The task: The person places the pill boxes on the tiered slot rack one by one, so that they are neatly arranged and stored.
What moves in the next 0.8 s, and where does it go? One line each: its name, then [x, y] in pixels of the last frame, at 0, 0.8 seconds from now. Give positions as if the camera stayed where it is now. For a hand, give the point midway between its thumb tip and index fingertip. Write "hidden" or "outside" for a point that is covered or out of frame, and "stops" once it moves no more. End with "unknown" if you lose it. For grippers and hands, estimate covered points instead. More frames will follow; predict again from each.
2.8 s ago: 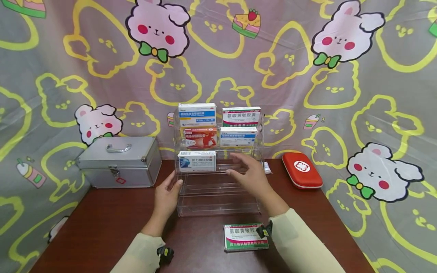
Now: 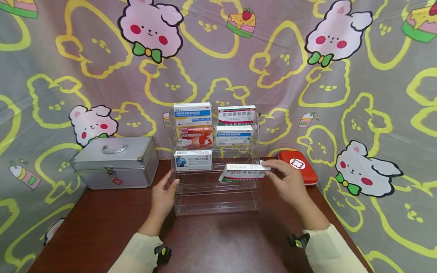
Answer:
white and green medicine box with red stripe: [244, 172] [235, 148]
right hand: [263, 170] [251, 142]

